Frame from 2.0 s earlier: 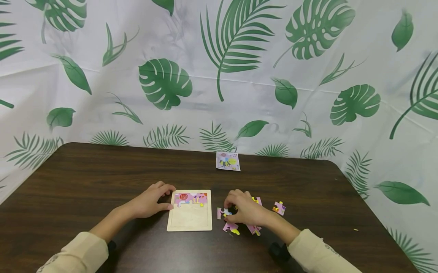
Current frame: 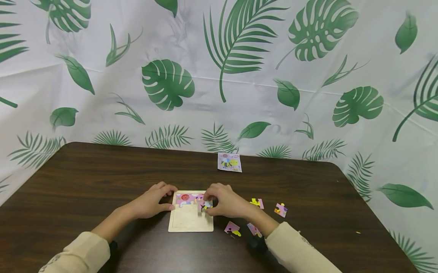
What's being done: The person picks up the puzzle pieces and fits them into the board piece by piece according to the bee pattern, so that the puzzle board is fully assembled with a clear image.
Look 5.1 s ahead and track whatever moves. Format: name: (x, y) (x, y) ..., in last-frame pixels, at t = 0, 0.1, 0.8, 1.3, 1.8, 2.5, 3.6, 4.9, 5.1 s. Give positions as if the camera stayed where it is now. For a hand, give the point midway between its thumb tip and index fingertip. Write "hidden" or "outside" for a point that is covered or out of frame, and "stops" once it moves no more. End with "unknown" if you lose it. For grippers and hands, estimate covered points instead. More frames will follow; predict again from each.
pink puzzle piece with pale wing and black stripes: (204, 206) (200, 206) (184, 208) stops
right hand: (207, 208) (204, 208) (188, 210) (185, 211) (184, 211) (185, 211) (186, 212) (195, 206) (203, 204)

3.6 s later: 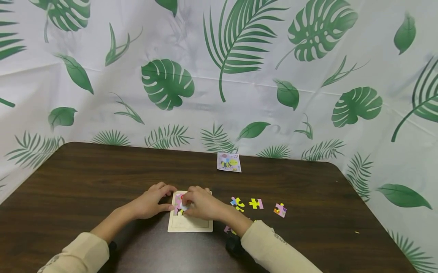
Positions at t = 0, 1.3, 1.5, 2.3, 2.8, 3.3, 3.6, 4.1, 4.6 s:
right hand: (186, 212) (195, 207) (202, 204) (228, 197) (237, 197) (242, 203) stops

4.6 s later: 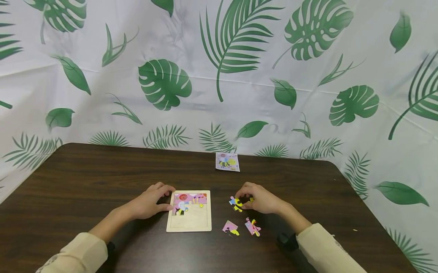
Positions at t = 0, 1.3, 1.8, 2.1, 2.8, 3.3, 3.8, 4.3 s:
blue, yellow and black puzzle piece: (236, 203) (235, 203) (235, 203) (235, 202) (219, 199) (201, 203) (190, 208) (189, 209)
right hand: (241, 203) (241, 204) (241, 205) (241, 203) (225, 200) (208, 204) (197, 210) (196, 210)

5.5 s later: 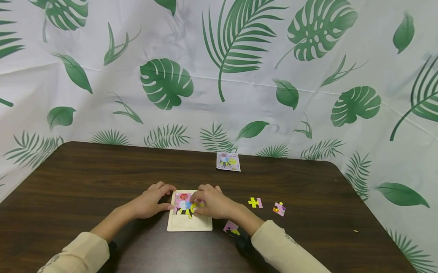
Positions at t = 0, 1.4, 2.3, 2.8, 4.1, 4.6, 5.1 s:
right hand: (194, 210) (198, 207) (230, 199) (253, 197) (261, 204) stops

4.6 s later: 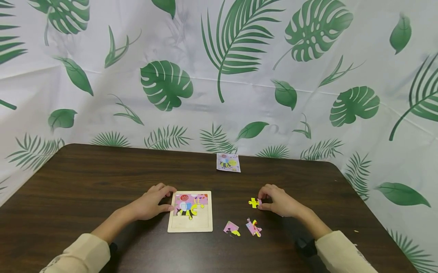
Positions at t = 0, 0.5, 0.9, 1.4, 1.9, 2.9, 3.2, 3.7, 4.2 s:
yellow bee-face puzzle piece with pink edge: (255, 203) (255, 203) (250, 200) (233, 201) (215, 204) (199, 209) stops
right hand: (261, 204) (261, 204) (256, 202) (239, 201) (221, 206) (207, 210) (207, 211) stops

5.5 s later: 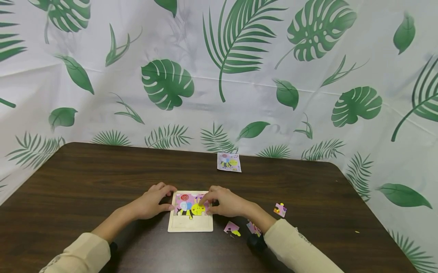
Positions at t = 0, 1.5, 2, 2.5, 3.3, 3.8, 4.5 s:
right hand: (205, 210) (235, 198) (250, 199) (254, 204) (241, 224) (235, 229) (235, 224)

